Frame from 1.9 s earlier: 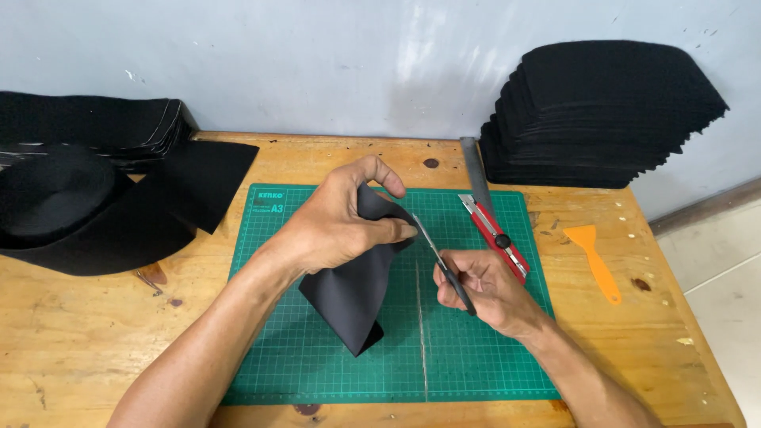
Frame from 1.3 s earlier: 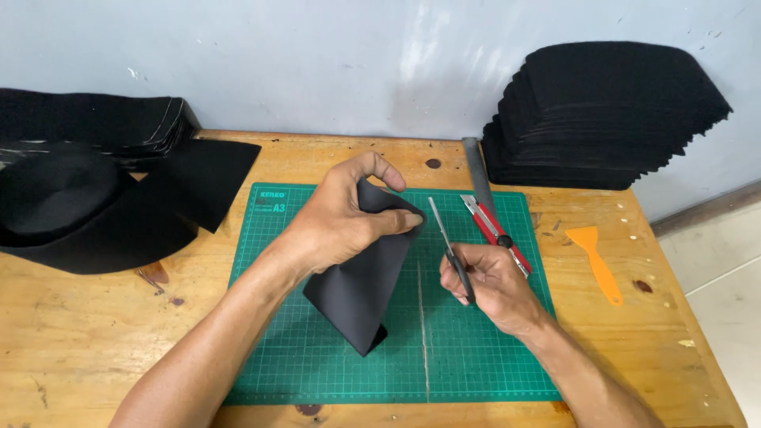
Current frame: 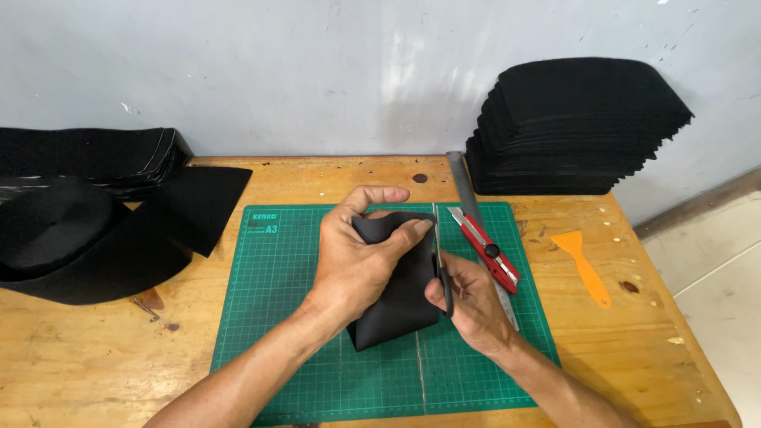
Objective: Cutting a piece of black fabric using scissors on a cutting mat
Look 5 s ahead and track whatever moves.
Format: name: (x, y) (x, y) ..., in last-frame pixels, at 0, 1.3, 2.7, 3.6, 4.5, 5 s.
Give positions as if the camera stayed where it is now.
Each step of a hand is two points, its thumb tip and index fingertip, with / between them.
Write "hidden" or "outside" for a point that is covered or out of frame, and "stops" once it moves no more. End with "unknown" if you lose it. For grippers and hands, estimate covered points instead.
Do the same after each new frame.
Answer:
black fabric strip: (400, 291) (395, 290) (389, 291) (384, 293) (374, 294) (375, 295)
left hand: (426, 223)/(409, 200) (418, 223)/(405, 193) (413, 229)/(405, 198) (414, 233)/(408, 202) (403, 232)/(397, 201) (408, 233)/(400, 205)
right hand: (430, 286)/(406, 270) (424, 278)/(435, 294) (424, 284)/(434, 300) (422, 287)/(436, 304) (430, 282)/(438, 303) (420, 286)/(430, 303)

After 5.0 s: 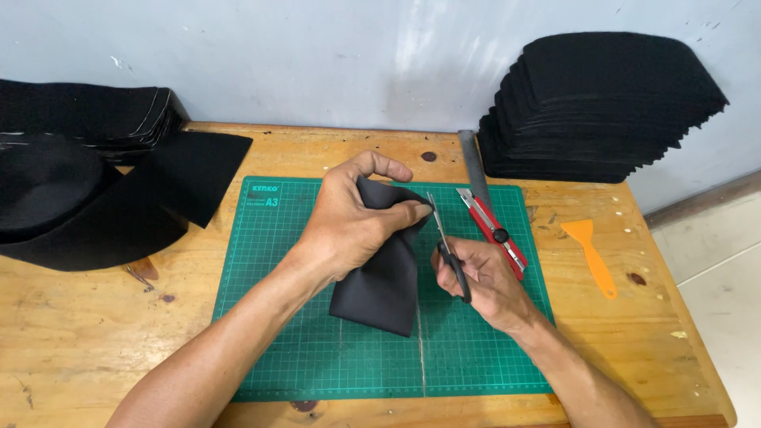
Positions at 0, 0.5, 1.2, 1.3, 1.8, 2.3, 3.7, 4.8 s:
black fabric strip: (382, 276) (381, 276) (371, 262) (375, 259) (390, 275) (389, 281) (409, 292) (357, 275)
black-handled scissors: (446, 244) (446, 246) (476, 230) (469, 234) (476, 233) (491, 206) (481, 221) (442, 250)
left hand: (420, 213)/(413, 183) (420, 213)/(414, 183) (403, 208)/(402, 173) (404, 208)/(402, 174) (435, 220)/(415, 185) (428, 234)/(424, 196) (447, 259)/(445, 246) (415, 210)/(425, 214)
right hand: (430, 269)/(438, 286) (425, 271)/(437, 288) (470, 249)/(466, 266) (452, 257)/(463, 271) (459, 257)/(467, 254) (461, 228)/(493, 206) (458, 243)/(482, 218) (424, 269)/(444, 287)

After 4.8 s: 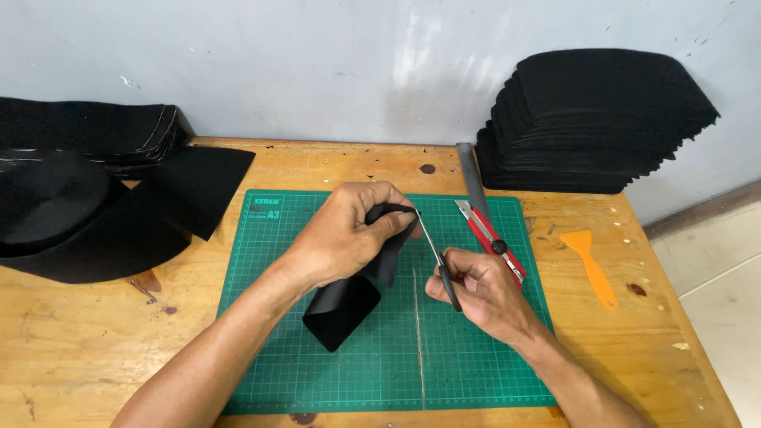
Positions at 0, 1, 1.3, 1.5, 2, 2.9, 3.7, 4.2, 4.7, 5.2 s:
black fabric strip: (354, 288) (354, 290) (356, 294) (361, 298) (375, 307) (371, 306) (354, 304) (347, 298) (335, 293) (329, 294)
left hand: (411, 223)/(420, 227) (411, 226)/(423, 227) (414, 224)/(425, 225) (419, 226)/(429, 228) (424, 227)/(434, 230) (420, 229)/(433, 231) (415, 236)/(429, 244) (409, 239)/(421, 246) (404, 239)/(411, 249) (404, 240)/(409, 250)

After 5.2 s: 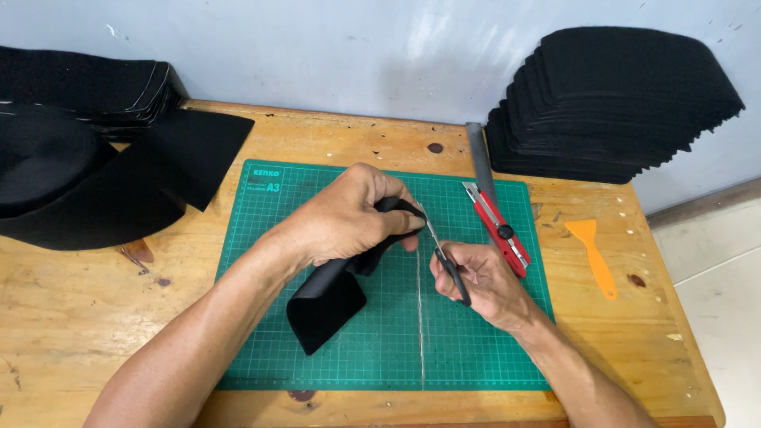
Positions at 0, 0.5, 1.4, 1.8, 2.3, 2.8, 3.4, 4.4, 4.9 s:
black fabric strip: (337, 275) (333, 272) (328, 268) (329, 269) (326, 267) (324, 268) (323, 266) (344, 271) (378, 260)
black-handled scissors: (440, 251) (443, 255) (440, 255) (441, 259) (442, 260) (441, 261) (441, 261) (443, 247) (485, 225)
left hand: (417, 222)/(421, 233) (410, 225)/(417, 236) (408, 228)/(412, 234) (409, 230)/(413, 235) (409, 231)/(414, 233) (408, 233)/(413, 236) (406, 234)/(411, 238) (420, 211)/(428, 216) (427, 195)/(428, 191)
right hand: (427, 280)/(442, 295) (428, 280)/(450, 297) (424, 282)/(451, 297) (422, 286)/(450, 301) (425, 286)/(455, 298) (424, 289)/(458, 298) (424, 288)/(459, 297) (422, 266)/(447, 289) (476, 238)/(464, 263)

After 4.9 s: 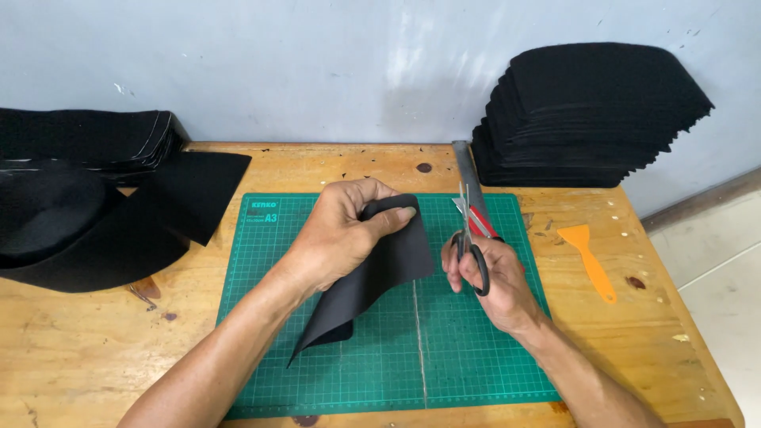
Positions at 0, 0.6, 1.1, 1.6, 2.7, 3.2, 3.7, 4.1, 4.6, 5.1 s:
black fabric strip: (367, 279) (372, 285) (376, 294) (378, 291) (372, 289) (358, 283) (354, 281) (351, 280) (368, 289) (370, 300)
black-handled scissors: (467, 238) (453, 244) (438, 256) (442, 254) (441, 257) (440, 256) (438, 259) (439, 260) (488, 233) (467, 237)
left hand: (409, 214)/(411, 210) (413, 212)/(416, 211) (419, 218)/(425, 215) (420, 222)/(428, 216) (416, 227)/(427, 220) (411, 223)/(420, 219) (408, 223)/(416, 218) (405, 226)/(416, 221) (412, 223)/(414, 215) (403, 205)/(408, 201)
right hand: (458, 251)/(452, 276) (434, 263)/(443, 287) (420, 280)/(436, 295) (426, 273)/(436, 298) (425, 279)/(437, 305) (423, 280)/(442, 302) (422, 281)/(446, 305) (423, 280)/(449, 306) (469, 257)/(451, 236) (443, 270)/(466, 237)

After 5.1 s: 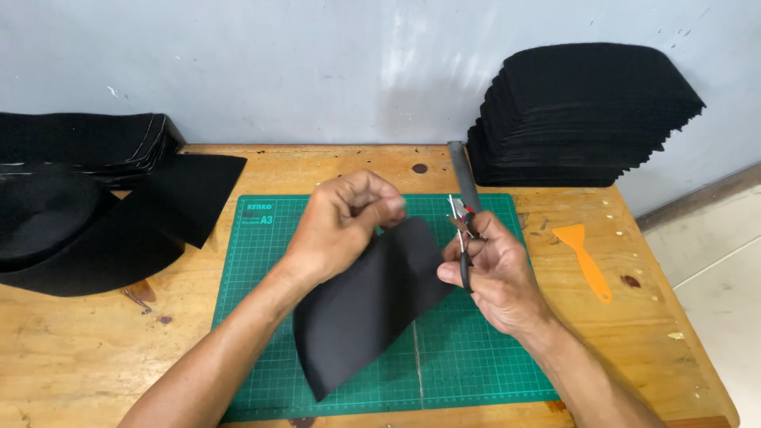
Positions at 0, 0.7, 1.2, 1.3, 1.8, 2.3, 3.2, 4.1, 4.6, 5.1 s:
black fabric strip: (366, 301) (376, 290) (378, 285) (374, 284) (374, 284) (376, 289) (397, 276) (455, 174) (448, 179) (457, 174)
black-handled scissors: (463, 237) (470, 231) (462, 231) (459, 228) (440, 243) (484, 227) hidden (524, 240) stops
left hand: (398, 206)/(404, 201) (412, 214)/(415, 225) (410, 232)/(414, 209) (422, 254)/(418, 201) (421, 220)/(411, 220) (396, 280)/(385, 236) (415, 243)/(404, 261) (360, 166)/(368, 188) (365, 189)/(358, 151) (362, 178)/(349, 177)
right hand: (440, 270)/(462, 237) (446, 266)/(469, 233) (442, 257)/(472, 229) (447, 252)/(483, 226) (434, 273)/(471, 236) (464, 240)/(484, 229) (496, 235)/(484, 220) (564, 185)/(533, 194) (535, 202)/(549, 177) (543, 197)/(565, 190)

